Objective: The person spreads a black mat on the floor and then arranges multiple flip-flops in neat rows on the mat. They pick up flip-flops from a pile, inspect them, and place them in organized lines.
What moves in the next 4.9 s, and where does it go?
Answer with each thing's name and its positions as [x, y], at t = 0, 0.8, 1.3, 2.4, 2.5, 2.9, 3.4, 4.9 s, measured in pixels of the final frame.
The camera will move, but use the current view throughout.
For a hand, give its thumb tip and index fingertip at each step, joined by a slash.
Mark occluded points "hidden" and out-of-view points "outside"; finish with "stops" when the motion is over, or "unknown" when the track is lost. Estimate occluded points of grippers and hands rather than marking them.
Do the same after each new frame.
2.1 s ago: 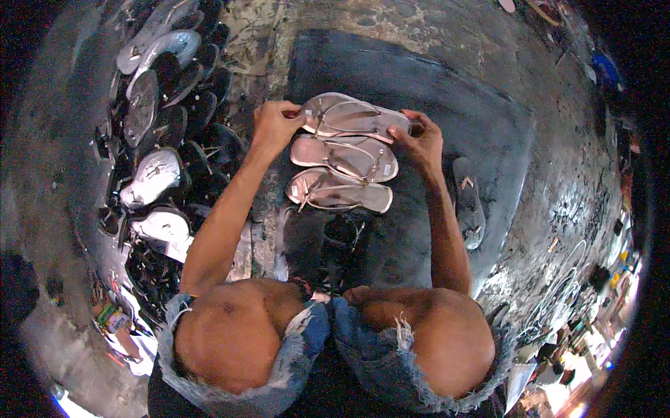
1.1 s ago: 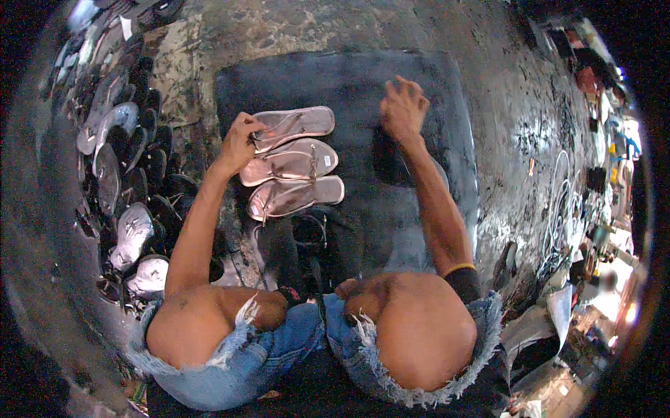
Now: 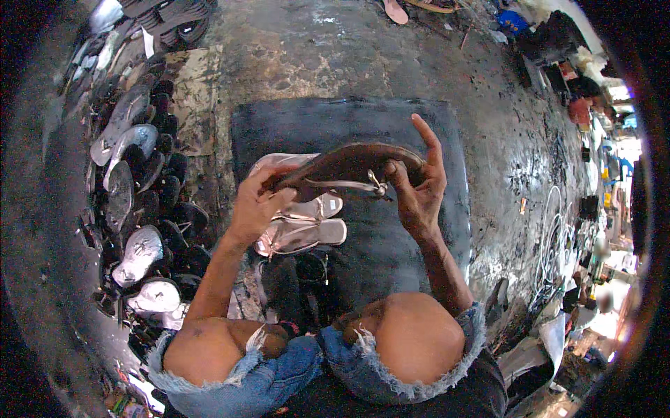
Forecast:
pink flip-flop: [351, 170] [295, 155] [286, 154] [52, 347] [86, 400] [208, 362] [211, 361] hidden
pink flip-flop: [155, 297] [155, 297] [155, 297] [155, 297] [155, 297] [155, 297] [155, 297] [288, 128]
left hand: [294, 193]/[288, 157] [227, 189]/[231, 185] [227, 187]/[224, 185] [97, 383]/[85, 383] [136, 408]/[121, 408] [243, 356]/[231, 370] [231, 346]/[213, 367] [243, 130]/[236, 124]
right hand: [386, 163]/[419, 117] [407, 174]/[412, 160] [373, 155]/[382, 131] [407, 165]/[418, 158] [409, 157]/[417, 150] [410, 146]/[423, 132] [348, 144]/[342, 134] [335, 125]/[330, 113]

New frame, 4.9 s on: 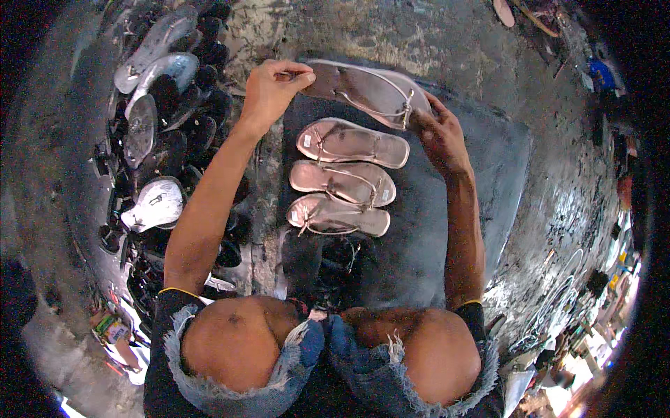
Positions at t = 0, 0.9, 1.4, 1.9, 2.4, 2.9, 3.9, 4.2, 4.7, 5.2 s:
pink flip-flop: [364, 92] [356, 106] stops
black flip-flop: hidden hidden hidden hidden [210, 339] [210, 339] [205, 340] [237, 360] outside [375, 406]
left hand: [311, 78]/[304, 68] [325, 109]/[333, 83] [343, 123]/[348, 97] [334, 122]/[337, 103] [105, 245]/[110, 242] [231, 389]/[231, 386] [219, 321]/[219, 314] [231, 357]/[228, 363] [319, 412]/outside [339, 395]/[326, 385]
right hand: [418, 108]/[415, 92] [402, 121]/[412, 102] [385, 137]/[393, 94] [410, 135]/[421, 104] [435, 383]/[437, 382] [414, 414]/[410, 414] [423, 352]/[428, 345] [411, 346]/[415, 339] [407, 362]/[413, 356] [393, 397]/[398, 384]

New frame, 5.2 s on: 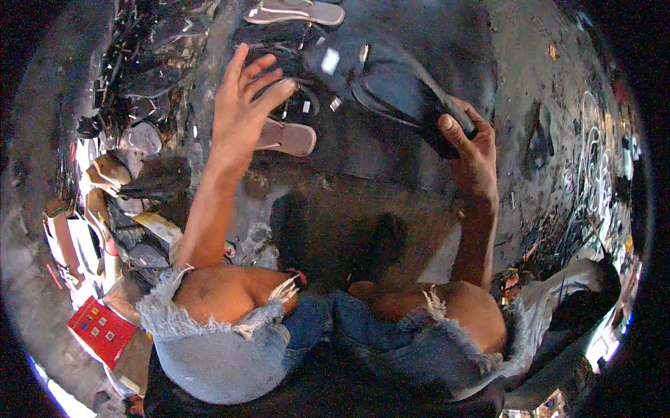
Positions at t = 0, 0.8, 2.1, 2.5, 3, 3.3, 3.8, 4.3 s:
black flip-flop: [393, 89] [361, 146] stops
black flip-flop: [152, 82] [152, 82] [152, 82] [136, 90] [153, 56] [271, 39] [391, 46] [457, 56]
left hand: [293, 84]/[265, 55] [314, 140]/[304, 131] [284, 134]/[281, 106] [174, 87]/[170, 67] [130, 64]/[125, 52] [231, 70]/[251, 28] [278, 7]/outside [380, 92]/[385, 59]
right hand: [432, 112]/[429, 96] [400, 158]/[397, 135] [441, 166]/[463, 151] [451, 137]/[465, 121] [448, 118]/[463, 99] [317, 69]/outside [419, 81]/[419, 42] [463, 86]/[475, 64]

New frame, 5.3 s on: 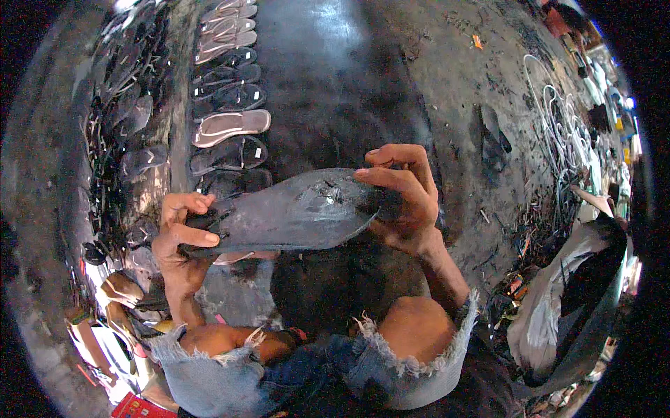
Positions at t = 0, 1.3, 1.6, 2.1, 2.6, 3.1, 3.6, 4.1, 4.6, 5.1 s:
black flip-flop: [293, 212] [321, 203] stops
pink flip-flop: [143, 234] [143, 234] [143, 234] [143, 234] [143, 234] [143, 234] [143, 234] [131, 227] [261, 217] [281, 231]
left hand: [234, 255]/[212, 242] [287, 207]/[273, 200] [286, 206]/[276, 202] [316, 220]/[319, 196] [170, 160]/[166, 157] [151, 87]/[136, 81] [185, 256]/[174, 246] [140, 226]/[126, 214] [250, 268]/[259, 257] [268, 285]/[280, 284]
right hand: [363, 214]/[358, 173] [362, 199]/[362, 176] [363, 199]/[362, 181] [365, 204]/[353, 175] [448, 192]/[452, 182] [426, 181]/[432, 169] [422, 178]/[423, 172] [395, 163]/[408, 137] [302, 170]/[284, 140] [314, 199]/[296, 159]

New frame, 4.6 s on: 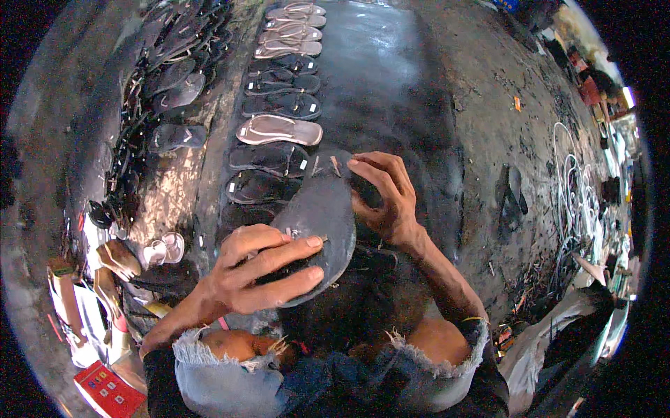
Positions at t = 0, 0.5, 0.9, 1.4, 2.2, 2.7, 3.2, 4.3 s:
pink flip-flop: [178, 137] [178, 137] [178, 137] [178, 137] [178, 137] [178, 137] [174, 141] [357, 162]
pink flip-flop: [314, 230] [329, 247] [315, 192] [360, 190] [347, 196] [354, 196] stops
left hand: [301, 278]/[320, 270] [313, 297]/[332, 299] [277, 193]/[269, 158] [317, 187]/[308, 182] [304, 197]/[302, 192] [154, 241]/[146, 230] [155, 145]/[155, 161] [319, 153]/[308, 150]
right hand: [353, 193]/[351, 162] [357, 222]/[355, 182] [372, 199]/[370, 178] [391, 194]/[392, 184] [386, 202]/[394, 181] [463, 194]/[466, 197] [422, 177]/[424, 175] [393, 170]/[398, 160]

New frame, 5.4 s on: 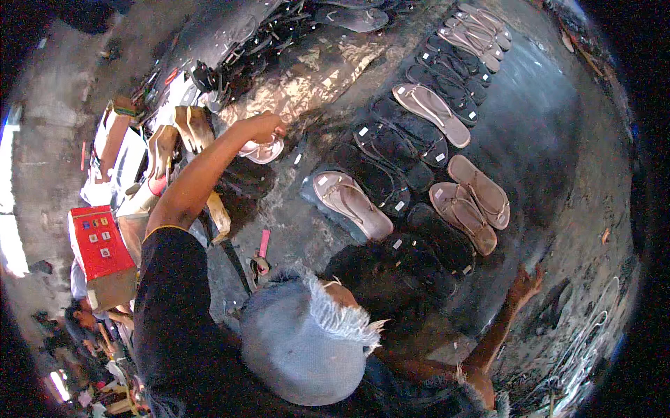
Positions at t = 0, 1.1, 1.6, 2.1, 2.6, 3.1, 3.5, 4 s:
pink flip-flop: [262, 146] [470, 255] [537, 171] [512, 171] [506, 172] stops
left hand: [272, 140]/[281, 134] [428, 241]/[440, 241] [510, 124]/[485, 57] [479, 144]/[473, 136] [480, 149]/[489, 140] [479, 177]/[500, 161] [376, 44]/[370, 42] [333, 16]/outside
right hand: [529, 273]/[541, 265] [445, 254]/[458, 217] [513, 238]/[527, 214] [524, 200]/[532, 190] [514, 206]/[527, 196] [511, 206]/[525, 187] [537, 299]/[552, 289] [543, 256]/[552, 244]

